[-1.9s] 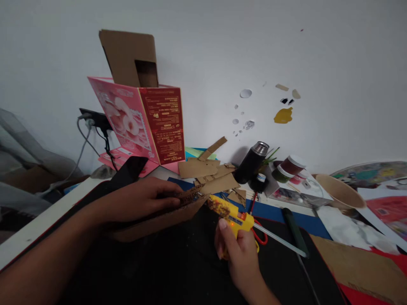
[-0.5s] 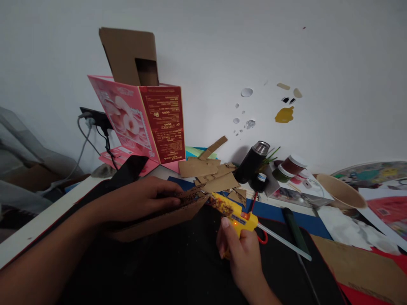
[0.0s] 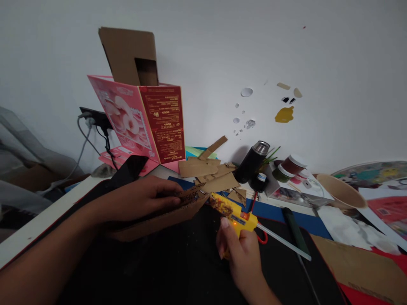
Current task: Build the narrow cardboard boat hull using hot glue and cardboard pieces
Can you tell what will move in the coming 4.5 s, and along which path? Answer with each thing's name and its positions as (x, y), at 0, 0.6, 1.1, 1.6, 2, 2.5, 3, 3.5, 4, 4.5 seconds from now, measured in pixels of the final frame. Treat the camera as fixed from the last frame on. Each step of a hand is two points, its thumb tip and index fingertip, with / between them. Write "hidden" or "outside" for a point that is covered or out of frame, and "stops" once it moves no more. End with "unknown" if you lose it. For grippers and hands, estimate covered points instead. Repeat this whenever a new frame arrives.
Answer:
narrow cardboard boat hull: (164, 218) (163, 218) (162, 218) (148, 182) (148, 199) (154, 204) (174, 216) (187, 225) (189, 236) (188, 237)
yellow hot glue gun: (237, 216) (234, 218) (233, 217) (220, 213) (206, 219) (200, 226) (200, 243) stops
left hand: (183, 201)/(184, 206) (183, 200)/(185, 206) (183, 200)/(185, 205) (164, 161)/(167, 162) (171, 169)/(176, 173) (177, 174)/(186, 167) (187, 192)/(194, 181) (194, 204)/(200, 189) (203, 207)/(206, 199) (200, 203)/(201, 198)
right hand: (223, 216)/(221, 255) (220, 218)/(220, 256) (219, 218)/(218, 254) (208, 217)/(212, 241) (200, 224)/(202, 222) (199, 234)/(203, 222) (208, 225)/(206, 219) (207, 200)/(207, 199) (212, 204)/(209, 205) (209, 208)/(209, 204)

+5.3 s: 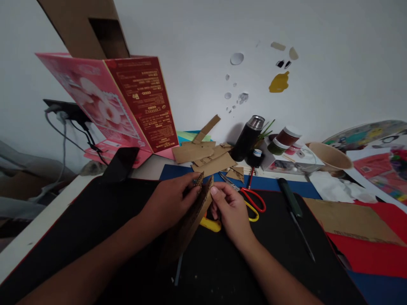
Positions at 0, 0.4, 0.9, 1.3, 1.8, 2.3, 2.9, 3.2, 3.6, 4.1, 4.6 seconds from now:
narrow cardboard boat hull: (188, 227) (189, 229) (188, 232) (182, 232) (181, 233) (181, 233) (178, 236) (177, 237) stops
left hand: (198, 187)/(202, 176) (199, 189)/(205, 179) (198, 190)/(206, 182) (199, 189)/(206, 184) (199, 189)/(207, 184) (199, 189)/(208, 183) (200, 193)/(210, 192) (201, 194)/(211, 191) (200, 195)/(212, 194) (200, 195)/(209, 199) (202, 196)/(207, 198)

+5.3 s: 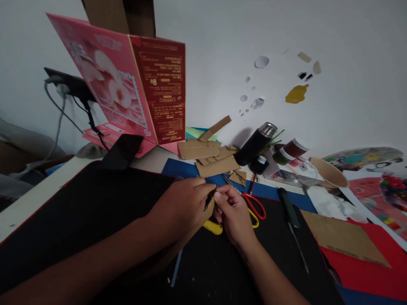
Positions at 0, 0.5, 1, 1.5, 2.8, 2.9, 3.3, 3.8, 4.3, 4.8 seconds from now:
narrow cardboard boat hull: (181, 243) (184, 242) (184, 241) (185, 240) (208, 208) (208, 207) (209, 206) (211, 207) (212, 209) (213, 210)
left hand: (209, 197)/(213, 201) (207, 194)/(217, 200) (208, 196)/(216, 203) (210, 195)/(217, 203) (206, 191)/(218, 182) (205, 191)/(217, 183) (205, 191)/(215, 187) (206, 191)/(214, 192) (207, 193)/(215, 193) (209, 192)/(215, 189)

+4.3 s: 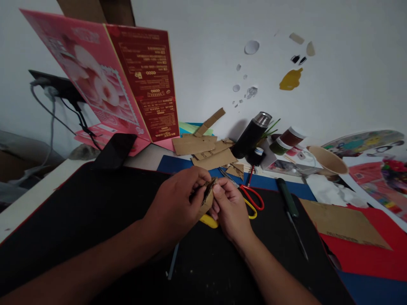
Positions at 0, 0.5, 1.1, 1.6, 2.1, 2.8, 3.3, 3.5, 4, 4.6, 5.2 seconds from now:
narrow cardboard boat hull: (206, 202) (207, 203) (209, 204) (207, 203) (205, 199) (205, 212) (205, 213) (203, 216) (198, 224) (192, 228) (192, 229)
left hand: (200, 187)/(208, 186) (202, 186)/(208, 182) (206, 184)/(213, 178) (206, 182)/(212, 174) (204, 179)/(209, 171) (208, 184)/(214, 178) stops
right hand: (214, 184)/(213, 190) (215, 183)/(215, 190) (219, 182)/(217, 187) (218, 179)/(216, 185) (216, 176)/(215, 182) (221, 182)/(219, 187) stops

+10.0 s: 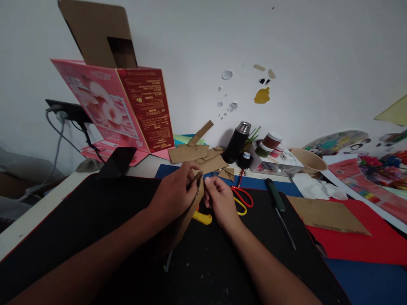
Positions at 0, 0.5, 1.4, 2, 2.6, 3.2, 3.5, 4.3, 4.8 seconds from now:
narrow cardboard boat hull: (185, 218) (182, 209) (184, 214) (181, 218) (180, 217) (176, 215) (181, 211) (179, 212) (178, 213)
left hand: (194, 181)/(199, 170) (184, 172)/(187, 156) (188, 159)/(196, 163) (185, 160)/(187, 168) (183, 155)/(188, 162) (184, 160)/(184, 167) (183, 159)/(188, 158) (187, 164)/(188, 166) (187, 164)/(188, 167)
right hand: (207, 176)/(205, 187) (181, 201)/(190, 195) (189, 196)/(192, 207) (183, 200)/(190, 211) (182, 200)/(190, 210) (178, 203)/(183, 208) (182, 198)/(186, 203) (181, 199)/(185, 205) (181, 201)/(186, 207)

